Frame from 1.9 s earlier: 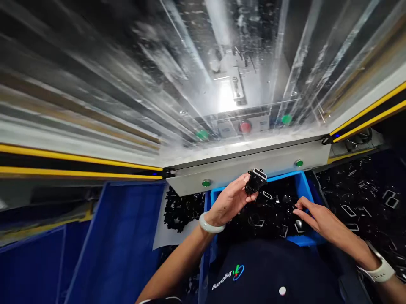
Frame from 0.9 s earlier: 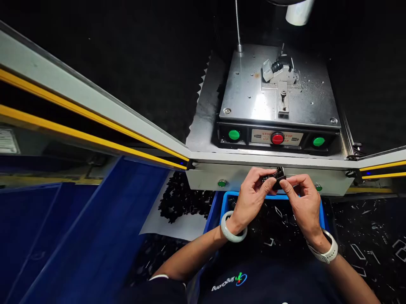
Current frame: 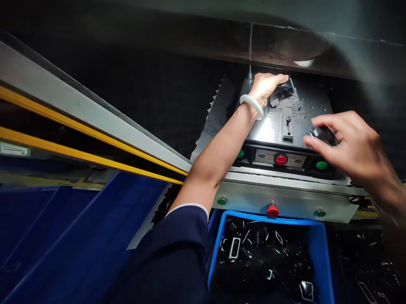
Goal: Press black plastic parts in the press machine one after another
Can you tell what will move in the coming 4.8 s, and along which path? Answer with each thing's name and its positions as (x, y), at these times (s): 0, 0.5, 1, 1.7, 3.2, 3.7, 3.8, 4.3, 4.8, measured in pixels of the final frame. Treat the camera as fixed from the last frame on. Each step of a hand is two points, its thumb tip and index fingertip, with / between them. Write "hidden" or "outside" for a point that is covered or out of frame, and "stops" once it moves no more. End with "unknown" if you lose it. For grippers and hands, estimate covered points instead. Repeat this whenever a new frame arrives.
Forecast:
black plastic housing: (284, 89) (288, 96) (288, 96) (288, 96) (288, 96) (311, 106) (341, 161) hidden hidden
black plastic housing: hidden hidden hidden hidden (272, 184) (277, 87) (278, 88) (288, 94) (288, 94)
left hand: (285, 71)/(283, 81) (238, 182)/(241, 180) (224, 201)/(228, 191) (261, 242)/(263, 237) (272, 187)/(271, 182) (275, 79)/(273, 87) unknown
right hand: (307, 141)/(313, 125) (326, 222)/(325, 215) (322, 215)/(322, 214) (291, 248)/(294, 253) (281, 190)/(278, 188) (294, 110)/(299, 99) (329, 167)/(333, 149) (329, 218)/(329, 215) (323, 216)/(321, 213)

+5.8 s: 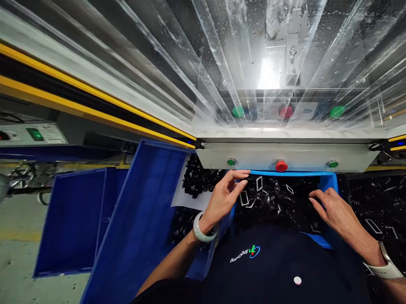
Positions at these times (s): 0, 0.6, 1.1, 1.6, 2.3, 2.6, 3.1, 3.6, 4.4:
black plastic housing: hidden (274, 172) (277, 156) (280, 111) outside (282, 4) (291, 10) hidden hidden
left hand: (247, 180)/(248, 179) (268, 182)/(266, 173) (281, 163)/(279, 151) (267, 108)/(272, 102) outside unknown
right hand: (312, 199)/(310, 196) (310, 186)/(310, 185) (285, 162)/(288, 161) (289, 111)/(293, 110) unknown

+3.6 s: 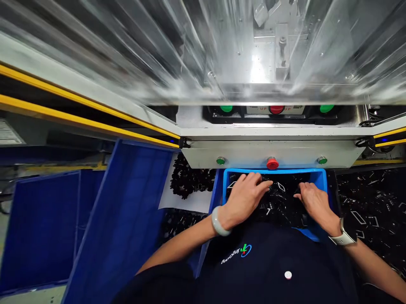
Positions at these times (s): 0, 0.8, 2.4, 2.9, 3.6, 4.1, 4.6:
black plastic housing: hidden (266, 183) outside stops
black plastic housing: hidden hidden hidden hidden (280, 189) (274, 181) (272, 179)
left hand: (262, 185)/(268, 182) (262, 188)/(266, 174) (236, 76)/(241, 73) (219, 157)/(222, 147) (268, 188)/(273, 189) (265, 185)/(268, 184) (264, 184)/(267, 186)
right hand: (299, 191)/(302, 192) (298, 188)/(294, 186) unknown

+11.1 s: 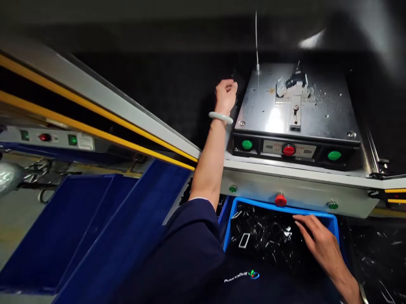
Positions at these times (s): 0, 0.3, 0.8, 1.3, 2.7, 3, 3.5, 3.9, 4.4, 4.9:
black plastic housing: hidden hidden hidden hidden (274, 206) (284, 184) (288, 144) (291, 115) (295, 80) (295, 80)
left hand: (236, 86)/(234, 86) (246, 189)/(249, 189) (238, 227)/(236, 219) (239, 226)/(237, 221) (272, 208)/(279, 200) (284, 189)/(292, 180) unknown
right hand: (299, 226)/(294, 218) (300, 228)/(295, 219) (295, 231)/(290, 222) (294, 230)/(289, 221) (281, 205)/(283, 204) (289, 184)/(290, 185) (284, 69)/(293, 70) (391, 243)/(402, 216) (334, 208)/(336, 205) (321, 232)/(311, 228)

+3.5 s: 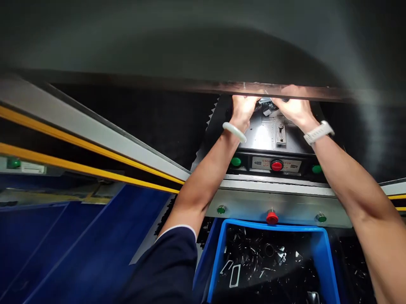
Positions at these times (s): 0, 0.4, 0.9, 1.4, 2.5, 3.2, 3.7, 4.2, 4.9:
black plastic housing: (276, 161) (277, 133) (278, 103) (278, 103) (278, 103) (278, 103) hidden hidden hidden
black plastic housing: hidden hidden hidden hidden (266, 238) (270, 209) (263, 102) (282, 107) hidden
right hand: (268, 95)/(276, 95) (375, 252)/(379, 223) (323, 220)/(324, 216) (313, 247)/(304, 244) (305, 252)/(302, 253) (292, 227)/(279, 221) unknown

